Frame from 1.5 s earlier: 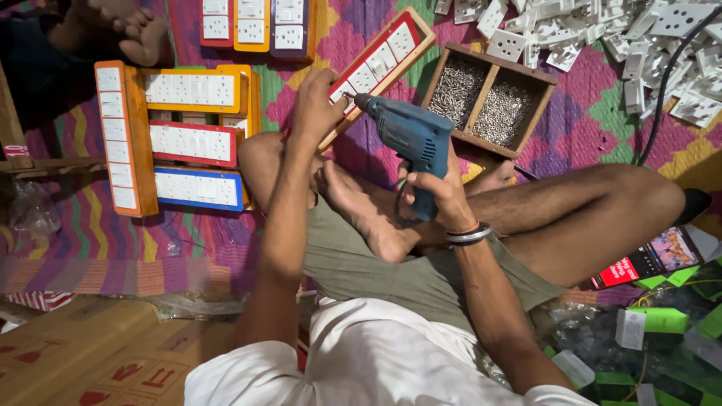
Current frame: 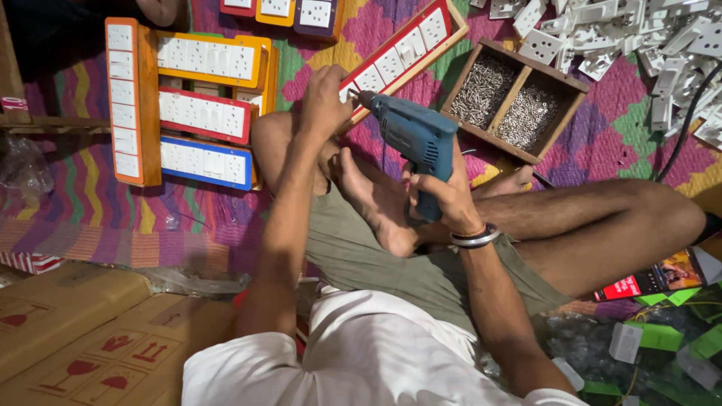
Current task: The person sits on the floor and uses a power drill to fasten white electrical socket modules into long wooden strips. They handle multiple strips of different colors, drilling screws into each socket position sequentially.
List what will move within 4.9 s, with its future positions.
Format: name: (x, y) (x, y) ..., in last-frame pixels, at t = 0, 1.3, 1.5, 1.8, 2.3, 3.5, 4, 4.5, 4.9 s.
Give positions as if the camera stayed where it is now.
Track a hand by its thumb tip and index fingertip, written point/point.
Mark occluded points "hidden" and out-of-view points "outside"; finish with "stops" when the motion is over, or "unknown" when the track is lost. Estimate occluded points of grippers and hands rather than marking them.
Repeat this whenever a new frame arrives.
blue power drill: (417, 138) (406, 146) (404, 148) (390, 152) (378, 160) (488, 133) (568, 132) (549, 132) (548, 117)
red socket strip: (395, 62) (389, 69) (388, 70) (390, 69) (376, 76) (389, 67) (397, 62) (391, 54) (396, 52)
left hand: (349, 93)/(345, 79) (348, 105)/(340, 88) (348, 107)/(340, 90) (342, 108)/(341, 88) (328, 117)/(320, 99) (357, 89)/(344, 75) (363, 63)/(356, 59) (395, 66)/(364, 46) (412, 83)/(380, 22)
right hand: (414, 179)/(427, 123) (405, 190)/(422, 122) (403, 191)/(420, 125) (390, 194)/(408, 127) (386, 206)/(394, 132) (476, 172)/(480, 138) (555, 167)/(558, 134) (535, 165)/(537, 135) (539, 154)/(532, 124)

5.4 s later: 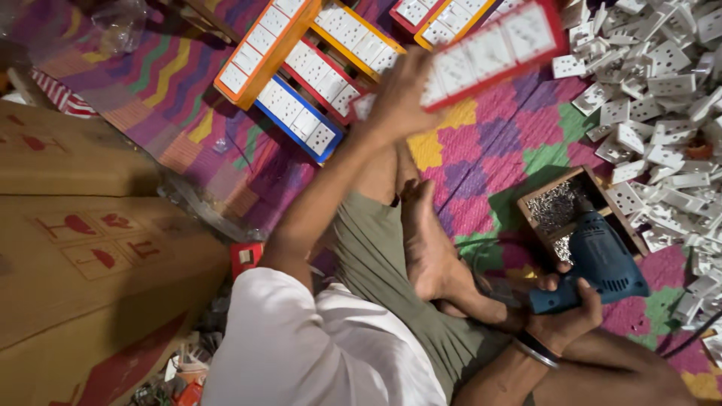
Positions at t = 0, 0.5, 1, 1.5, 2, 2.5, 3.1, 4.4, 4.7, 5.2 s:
blue power drill: (601, 264) (600, 258) (601, 258) (601, 264) (611, 268) (604, 271) (615, 286) (629, 277) (597, 249) (604, 253)
red socket strip: (460, 65) (305, 70) (304, 59) (318, 74) stops
green socket strip panel: hidden hidden hidden hidden hidden hidden (500, 147) (525, 139) (520, 152) (521, 154)
long wooden base box for green panel: hidden hidden hidden hidden hidden hidden (494, 160) (515, 158) (511, 167) (513, 166)
left hand: (441, 117)/(434, 48) (315, 103)/(284, 48) (318, 88)/(287, 37) (446, 57)/(445, 14) unknown
right hand: (583, 285)/(579, 261) (586, 284)/(578, 262) (586, 284)/(581, 259) (586, 281)/(580, 262) (588, 283)/(600, 264) (585, 290)/(588, 268) (595, 294)/(609, 277) (585, 292)/(618, 281) (561, 268)/(604, 255) (563, 273)/(597, 260)

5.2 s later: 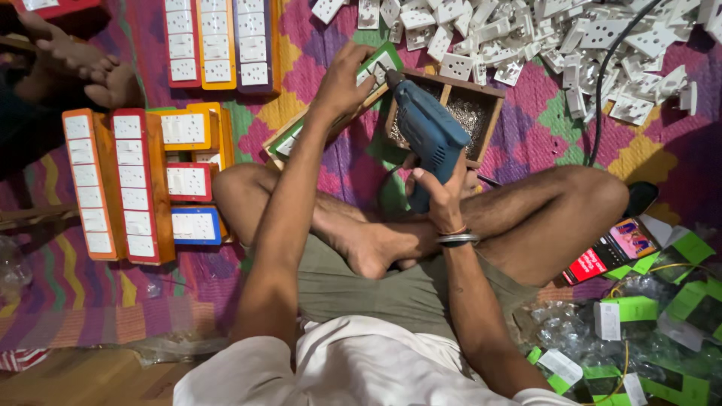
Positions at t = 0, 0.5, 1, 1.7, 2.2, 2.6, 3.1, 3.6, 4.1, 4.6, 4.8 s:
blue power drill: (430, 129) (433, 128) (433, 127) (422, 136) (417, 135) (406, 139) (403, 139) (390, 148) (382, 148) (372, 156) (371, 156)
left hand: (375, 77)/(375, 52) (374, 77)/(374, 53) (374, 78)/(373, 54) (368, 89)/(359, 67) (363, 88)/(359, 64) (352, 93)/(345, 80) (353, 99)/(348, 74) (341, 109)/(331, 93) (340, 108)/(333, 91) (328, 124)/(317, 112) (325, 123)/(317, 110)
right hand: (416, 169)/(433, 137) (422, 169)/(436, 135) (420, 166)/(433, 138) (414, 174)/(423, 140) (406, 173)/(418, 140) (401, 179)/(409, 145) (395, 178)/(405, 145) (386, 187)/(390, 152) (374, 184)/(388, 143) (372, 195)/(379, 150) (372, 198)/(377, 153)

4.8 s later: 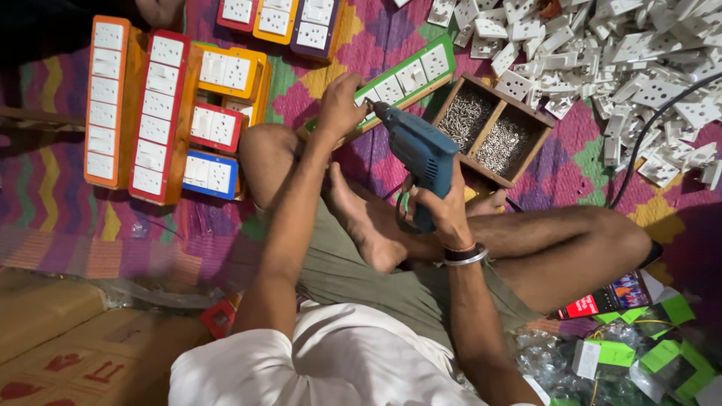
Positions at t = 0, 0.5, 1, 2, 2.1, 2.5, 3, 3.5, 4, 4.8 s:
blue power drill: (422, 150) (405, 154) (381, 164) (381, 162) (378, 167) (376, 166) (363, 169) (360, 179) (364, 180) (494, 124)
green socket strip panel: (380, 92) (378, 92) (380, 101) (380, 100) (380, 100) (385, 100) (383, 102) (388, 104) (397, 100) (393, 56)
long wooden base box for green panel: (384, 113) (380, 114) (373, 117) (367, 117) (366, 117) (370, 118) (368, 119) (373, 121) (385, 115) (378, 77)
left hand: (366, 102)/(362, 86) (363, 102)/(364, 83) (355, 121)/(352, 99) (354, 123)/(349, 101) (353, 125)/(344, 103) (349, 125)/(345, 109) (347, 125)/(346, 112) (335, 134)/(332, 122) (344, 127)/(343, 118) (427, 27)/outside
right hand: (412, 192)/(426, 148) (399, 194)/(424, 133) (388, 209)/(395, 142) (383, 209)/(396, 144) (381, 214)/(394, 150) (382, 212)/(392, 147) (373, 216)/(376, 154) (374, 224)/(371, 158) (378, 224)/(373, 157) (485, 167)/(479, 146)

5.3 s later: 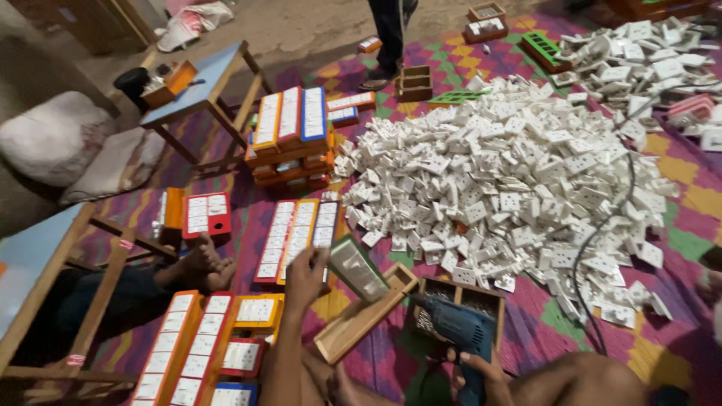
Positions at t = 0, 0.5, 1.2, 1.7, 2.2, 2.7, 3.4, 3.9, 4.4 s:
blue power drill: (458, 327) (452, 326) (455, 340) (438, 334) (438, 337) (428, 344) (419, 337) (419, 344) (430, 350)
green socket strip panel: (354, 268) (342, 307) (369, 309) (359, 327) (357, 330) (360, 333) (364, 325) (367, 327) (371, 329)
left hand: (325, 254)/(325, 253) (295, 341)/(290, 308) (358, 324)/(355, 299) (393, 306)/(392, 291) (392, 309)/(391, 294) (385, 316)/(380, 300) (377, 308)/(376, 292) (384, 318)/(382, 296) (386, 318)/(387, 296)
right hand: (462, 358)/(458, 351) (459, 347)/(453, 337) (455, 369)/(452, 346) (432, 364)/(435, 339) (433, 364)/(436, 342) (424, 374)/(423, 351) (420, 368)/(420, 343) (422, 380)/(419, 348) (426, 382)/(427, 374)

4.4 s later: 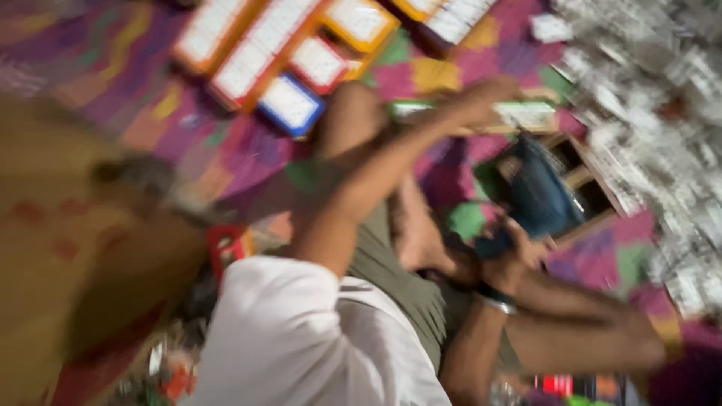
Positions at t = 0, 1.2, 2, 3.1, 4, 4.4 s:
blue power drill: (539, 197) (534, 197) (534, 189) (515, 189) (526, 191) (529, 202)
green socket strip panel: (474, 114) (467, 119) (473, 117) (459, 116) (474, 117) (478, 125)
long wooden base box for green panel: (479, 125) (479, 125) (479, 125) (479, 125) (479, 129) (482, 140)
left hand: (500, 117)/(524, 96) (494, 120)/(502, 104) (499, 119)/(508, 101) (467, 120)/(477, 97) (476, 120)/(484, 98) (478, 124)/(488, 100)
right hand: (509, 219)/(511, 210) (503, 224)/(517, 203) (503, 214)/(525, 187) (491, 225)/(512, 205) (497, 220)/(518, 192) (499, 224)/(526, 198)

